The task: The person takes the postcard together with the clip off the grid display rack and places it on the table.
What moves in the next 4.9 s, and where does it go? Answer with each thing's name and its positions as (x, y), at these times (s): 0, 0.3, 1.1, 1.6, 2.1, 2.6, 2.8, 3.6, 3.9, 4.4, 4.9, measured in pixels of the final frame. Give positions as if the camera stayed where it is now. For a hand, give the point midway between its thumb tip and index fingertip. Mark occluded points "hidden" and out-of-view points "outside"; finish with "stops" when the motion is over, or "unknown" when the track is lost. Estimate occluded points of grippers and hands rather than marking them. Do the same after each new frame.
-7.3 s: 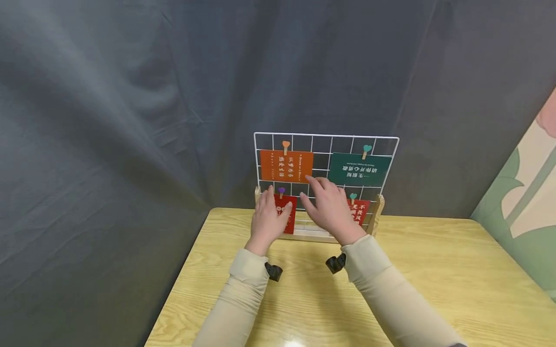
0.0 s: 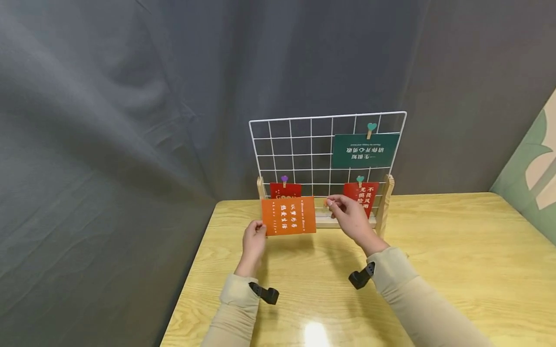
orange postcard: (289, 216) (291, 219) (289, 236) (289, 244) (288, 250) (289, 253) (289, 253) (289, 256) (289, 257) stops
orange heart clip: (328, 203) (331, 207) (342, 227) (354, 239) (355, 242) (353, 246) (353, 249) stops
left hand: (272, 225) (274, 229) (272, 242) (270, 248) (270, 251) (270, 255) (269, 256) (272, 255) (272, 255) (274, 256) (284, 234)
right hand: (333, 202) (336, 205) (349, 226) (360, 239) (361, 242) (361, 246) (362, 248) (363, 251) (363, 251) (367, 246) (367, 229)

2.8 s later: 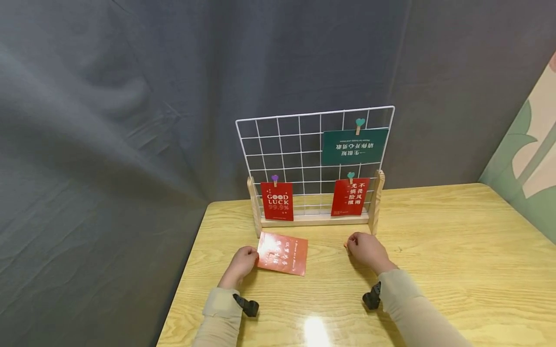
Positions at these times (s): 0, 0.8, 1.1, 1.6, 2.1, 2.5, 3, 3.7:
left hand: (263, 256) (265, 255) (266, 255) (268, 256) (277, 234) (289, 221) (301, 207) (316, 190)
right hand: (356, 245) (356, 247) (356, 247) (361, 242) (359, 226) (361, 214) (366, 197) (364, 167)

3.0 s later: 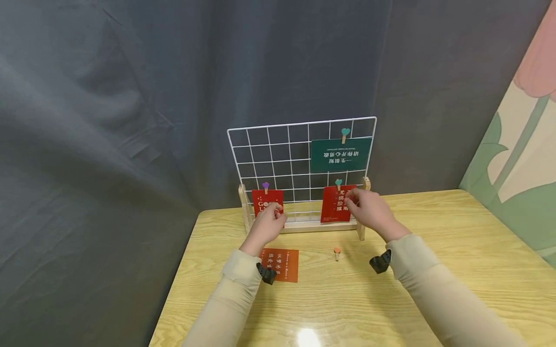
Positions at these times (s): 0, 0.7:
left hand: (291, 212) (306, 195)
right hand: (353, 201) (350, 173)

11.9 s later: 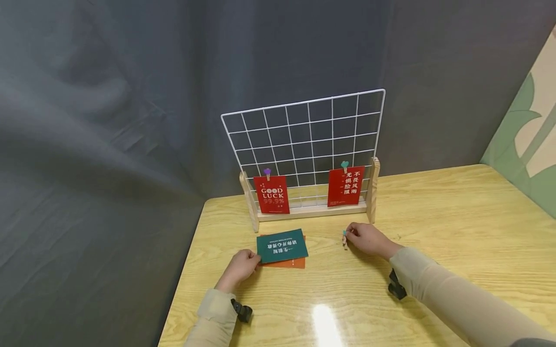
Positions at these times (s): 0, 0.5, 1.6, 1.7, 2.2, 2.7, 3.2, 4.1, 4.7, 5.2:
left hand: (266, 260) (261, 252) (266, 212) (267, 211) (268, 205) (268, 200) (270, 195) stops
right hand: (352, 235) (352, 230) (313, 203) (309, 201) (296, 193) (286, 183) (278, 173) (273, 171) (273, 175) (273, 176)

